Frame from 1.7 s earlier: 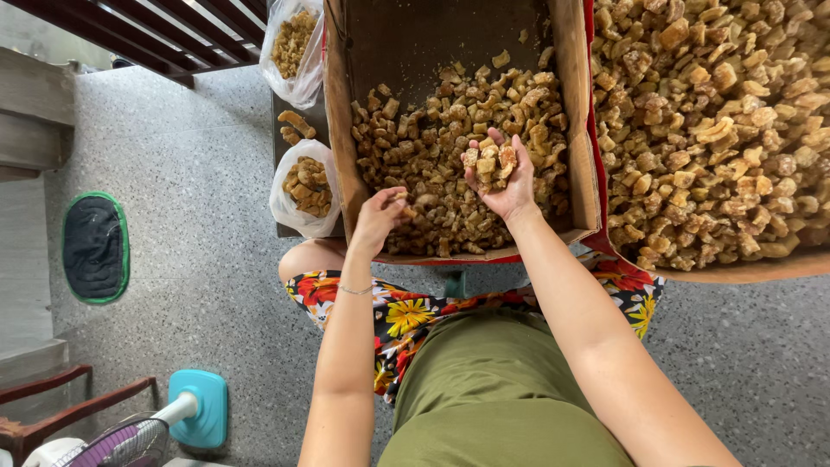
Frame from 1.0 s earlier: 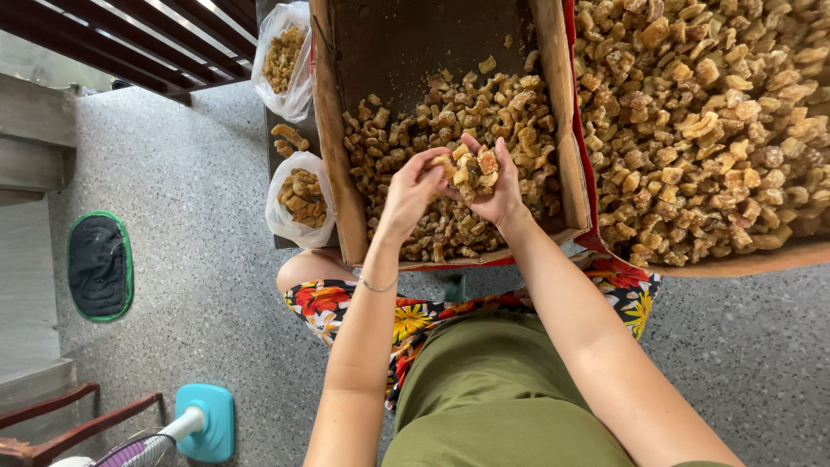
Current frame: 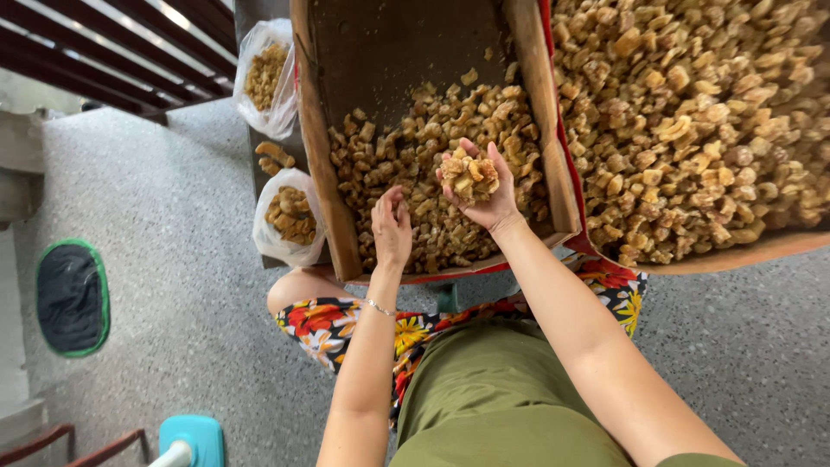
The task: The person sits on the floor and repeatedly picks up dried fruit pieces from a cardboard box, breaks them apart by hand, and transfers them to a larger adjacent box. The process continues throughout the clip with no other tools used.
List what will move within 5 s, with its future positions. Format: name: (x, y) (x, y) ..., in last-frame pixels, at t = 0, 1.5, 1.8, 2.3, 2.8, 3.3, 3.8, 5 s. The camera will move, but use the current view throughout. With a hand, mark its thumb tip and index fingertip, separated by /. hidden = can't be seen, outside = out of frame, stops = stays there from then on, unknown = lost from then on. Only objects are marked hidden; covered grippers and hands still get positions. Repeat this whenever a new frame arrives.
handful of dried fruit pieces: hidden hidden hidden (434, 187) (437, 187) (435, 187) (431, 188) (447, 200)
left hand: (402, 206)/(398, 188) (477, 205)/(468, 173) (424, 216)/(418, 193) (436, 201)/(433, 196) (437, 193)/(440, 197) (432, 196)/(425, 180) (425, 188)/(426, 189) (447, 197)/(447, 217)
right hand: (492, 141)/(466, 141) (554, 126)/(560, 114) (509, 133)/(512, 126) (449, 175)/(436, 178) (448, 176)/(438, 173) (449, 170)/(441, 182) (446, 179)/(434, 174) (449, 180)/(449, 208)

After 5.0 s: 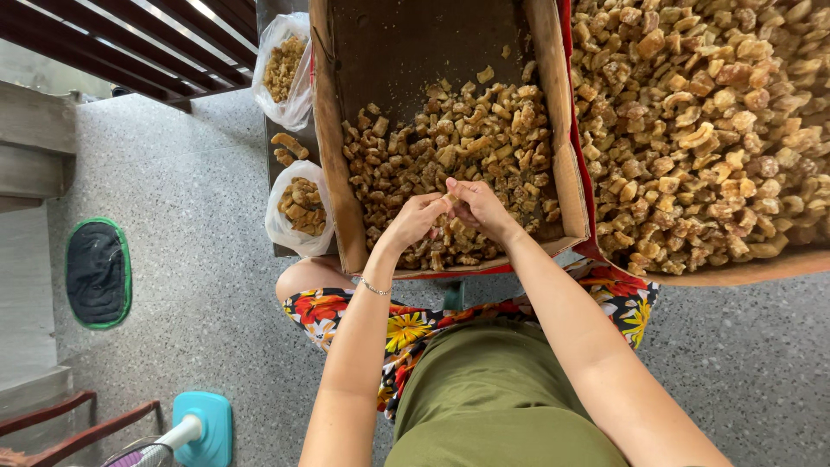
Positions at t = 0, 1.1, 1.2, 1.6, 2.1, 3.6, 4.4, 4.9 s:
handful of dried fruit pieces: (450, 200) (463, 188) (463, 189) (459, 188) (470, 183) (473, 180) (487, 182) (482, 190)
left hand: (450, 197)/(450, 217) (453, 158)/(458, 157) (443, 151)/(457, 153) (426, 144)/(449, 143) (459, 151)/(460, 137) (424, 211)/(424, 205) (334, 205)/(335, 191) (427, 219)/(428, 204)
right hand: (453, 180)/(453, 208) (486, 154)/(447, 163) (487, 156)/(448, 164) (485, 155)/(446, 162) (493, 150)/(454, 152) (493, 156)/(471, 152) (507, 158)/(484, 157) (497, 159)/(478, 166)

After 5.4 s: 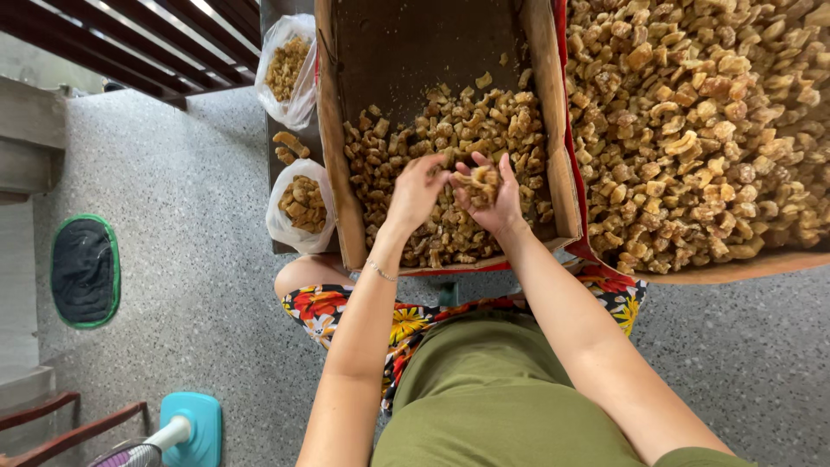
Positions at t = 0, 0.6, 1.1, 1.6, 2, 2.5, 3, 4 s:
handful of dried fruit pieces: (481, 185) (492, 182) (473, 189) (464, 193) (466, 191) (475, 186) (484, 180) (472, 186)
left hand: (447, 175)/(442, 158) (426, 209)/(427, 190) (462, 200)/(453, 192) (448, 186)/(444, 177) (440, 181)/(444, 182) (455, 186)/(469, 160) (423, 169)/(425, 148) (449, 197)/(440, 157)
right hand: (510, 153)/(476, 155) (521, 152)/(493, 157) (496, 160)/(465, 162) (472, 173)/(458, 166) (475, 168)/(461, 162) (507, 158)/(462, 164) (518, 153)/(478, 152) (509, 153)/(465, 155)

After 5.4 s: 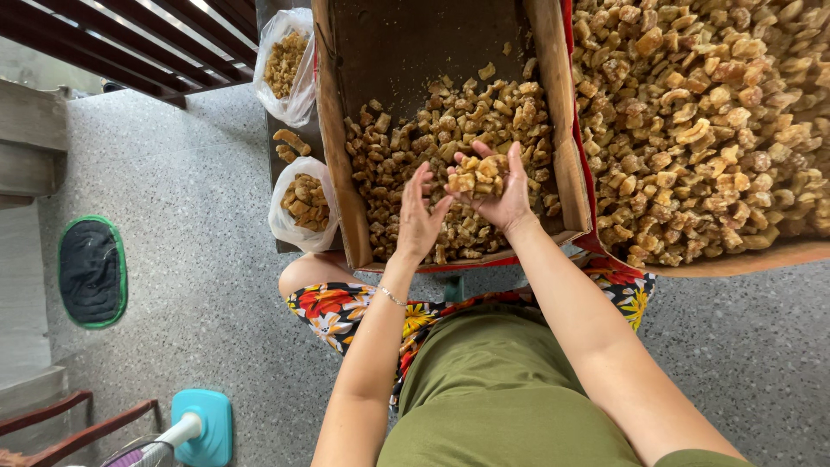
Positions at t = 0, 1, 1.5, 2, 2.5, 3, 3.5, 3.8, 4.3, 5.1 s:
handful of dried fruit pieces: hidden hidden (470, 179) (466, 179) (472, 181) (487, 175) (478, 171) (470, 183) (479, 170) (487, 169)
left hand: (452, 201)/(425, 162) (421, 242)/(408, 219) (455, 173)/(453, 161) (460, 159)/(469, 163) (454, 163)/(462, 151) (463, 211)/(456, 177) (421, 220)/(420, 206) (455, 190)/(469, 170) (423, 157)/(432, 125) (416, 208)/(417, 195)
right hand: (522, 143)/(475, 143) (483, 137)/(479, 145) (495, 149)/(457, 155) (493, 151)/(453, 154) (499, 156)/(461, 156) (515, 149)/(488, 145) (499, 149)/(476, 138) (488, 152)/(457, 148) (504, 144)/(478, 142) (512, 146)/(487, 138)

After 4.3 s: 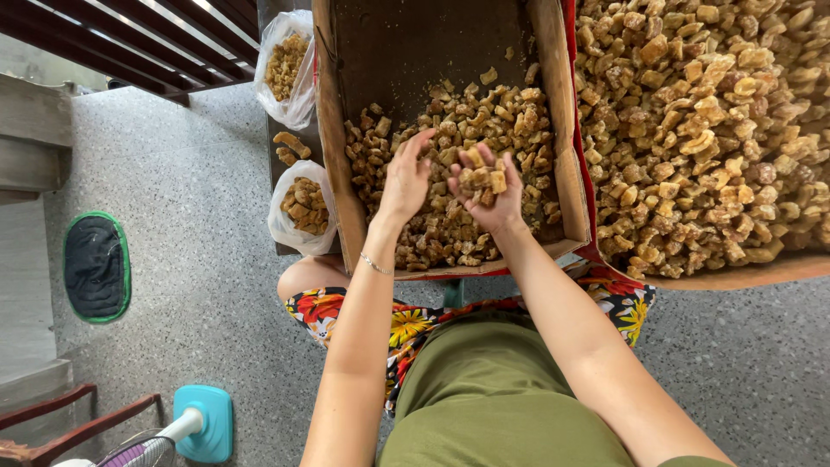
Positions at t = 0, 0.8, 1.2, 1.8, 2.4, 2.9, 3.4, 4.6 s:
handful of dried fruit pieces: (481, 178) (489, 177) (475, 184) (473, 190) (467, 197) (470, 192) (604, 111) hidden
left hand: (425, 164)/(434, 132) (417, 213)/(418, 201) (447, 171)/(450, 159) (442, 168)/(443, 154) (445, 175)/(454, 168) (425, 185)/(431, 165) (406, 206)/(398, 190) (408, 195)/(398, 176)
right hand: (507, 152)/(480, 149) (516, 154)/(490, 145) (501, 154)/(465, 151) (496, 154)/(464, 157) (477, 161)/(448, 177) (487, 161)/(457, 164) (662, 74)/(614, 87) (472, 114)/(497, 101)

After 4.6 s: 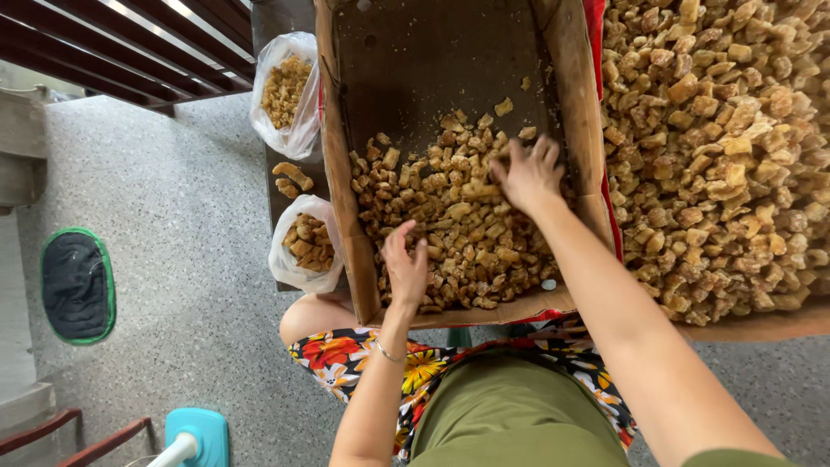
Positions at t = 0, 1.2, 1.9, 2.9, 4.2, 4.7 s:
handful of dried fruit pieces: hidden hidden hidden hidden (479, 255) (460, 257)
small pile of dried fruit pieces: (456, 214) (461, 217) (461, 207) (470, 226) (472, 256) (472, 256)
left hand: (423, 241)/(413, 221) (443, 238)/(443, 221) (415, 205)/(423, 171) (414, 167)/(423, 154) (451, 252)/(453, 242) (457, 261)/(457, 248)
right hand: (490, 160)/(514, 145) (464, 220)/(457, 219) (431, 191)/(434, 181) (490, 301)/(467, 292) (486, 241)/(458, 249) (475, 255)/(466, 250)

